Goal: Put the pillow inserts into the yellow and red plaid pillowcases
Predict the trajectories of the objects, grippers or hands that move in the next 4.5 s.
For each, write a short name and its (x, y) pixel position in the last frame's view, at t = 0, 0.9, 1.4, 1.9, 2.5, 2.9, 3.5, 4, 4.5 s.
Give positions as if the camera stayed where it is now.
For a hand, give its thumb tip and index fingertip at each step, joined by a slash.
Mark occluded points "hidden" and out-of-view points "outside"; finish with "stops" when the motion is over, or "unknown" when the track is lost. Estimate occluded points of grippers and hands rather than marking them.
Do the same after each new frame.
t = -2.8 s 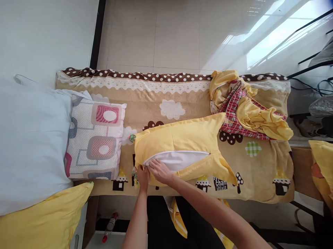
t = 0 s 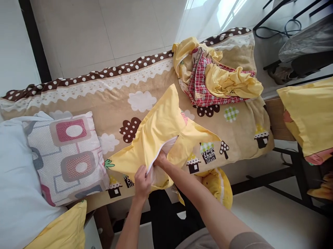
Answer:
yellow pillowcase: (159, 135) (153, 143) (158, 141) (158, 143) (154, 150) (153, 152) (148, 158) (144, 140) (142, 143)
white pillow insert: hidden (153, 171) (159, 158) (159, 159) (155, 162) (156, 161) (145, 167) (146, 158) (146, 168)
left hand: (146, 168)/(146, 177) (115, 182)/(115, 189) (157, 170)/(155, 168) (150, 179)/(148, 176) (133, 191)/(133, 197) (130, 177)/(126, 168) (104, 180)/(107, 181) (109, 168)/(111, 168) (108, 175)/(112, 176)

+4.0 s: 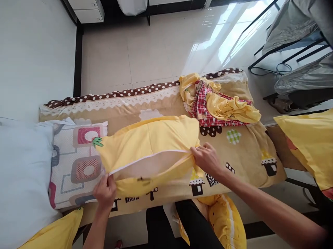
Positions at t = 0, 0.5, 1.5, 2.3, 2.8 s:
yellow pillowcase: (150, 149) (148, 150) (153, 187) (152, 159) (154, 156)
white pillow insert: (150, 165) (150, 173) (147, 181) (147, 167) (154, 163)
left hand: (117, 169)/(118, 171) (116, 175)/(118, 178) (106, 187)/(106, 186) (153, 170)/(155, 161) (151, 167)/(150, 160)
right hand: (190, 153)/(187, 156) (190, 157)/(185, 160) (203, 164)/(199, 168) (165, 168)/(161, 160) (163, 160)/(165, 156)

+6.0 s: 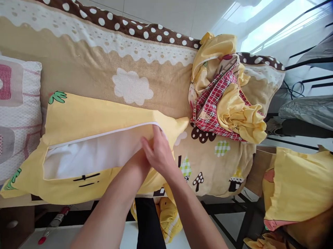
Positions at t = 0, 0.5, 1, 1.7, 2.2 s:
yellow pillowcase: (104, 131) (113, 137) (88, 156) (113, 178) (108, 155)
white pillow insert: (94, 154) (115, 149) (86, 183) (94, 171) (111, 156)
left hand: (163, 134)/(172, 122) (79, 149)/(77, 131) (34, 206)/(45, 201) (141, 101)/(146, 105) (102, 93)/(116, 85)
right hand: (144, 138)/(145, 133) (156, 136)/(154, 131) (147, 125)/(143, 130) (131, 117)/(133, 113) (130, 123)/(126, 119)

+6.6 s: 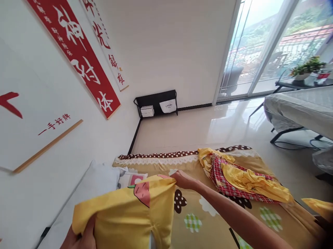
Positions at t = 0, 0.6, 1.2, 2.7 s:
yellow pillowcase: (127, 214) (143, 205) (152, 207) (206, 227)
white pillow insert: hidden (163, 229) (172, 243) hidden
left hand: (98, 212)/(94, 214) (99, 197)/(102, 197) (96, 192)/(99, 190) (162, 198)/(158, 204)
right hand: (177, 180)/(174, 183) (197, 175)/(194, 179) (192, 168)/(190, 168) (198, 194)/(202, 204)

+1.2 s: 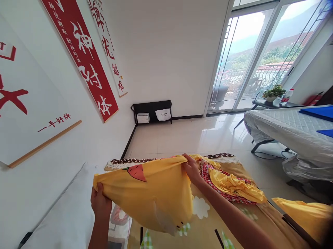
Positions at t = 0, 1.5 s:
yellow pillowcase: (148, 194) (192, 217)
left hand: (100, 181)/(101, 181) (156, 192)/(152, 199)
right hand: (182, 162)/(181, 163) (187, 191)/(190, 199)

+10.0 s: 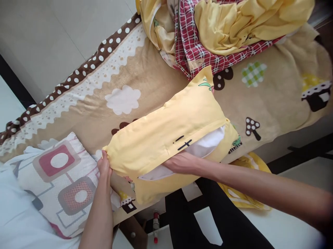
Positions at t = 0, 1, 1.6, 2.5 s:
yellow pillowcase: (166, 138) (166, 148) (158, 142) (152, 144)
white pillow insert: (193, 152) (183, 174) (161, 157) hidden
left hand: (103, 151)/(107, 153) (117, 166)/(115, 164) (132, 158)/(121, 148) (129, 157)/(132, 154)
right hand: (166, 177)/(173, 158) (155, 120)/(159, 124) (163, 143)/(161, 143) unknown

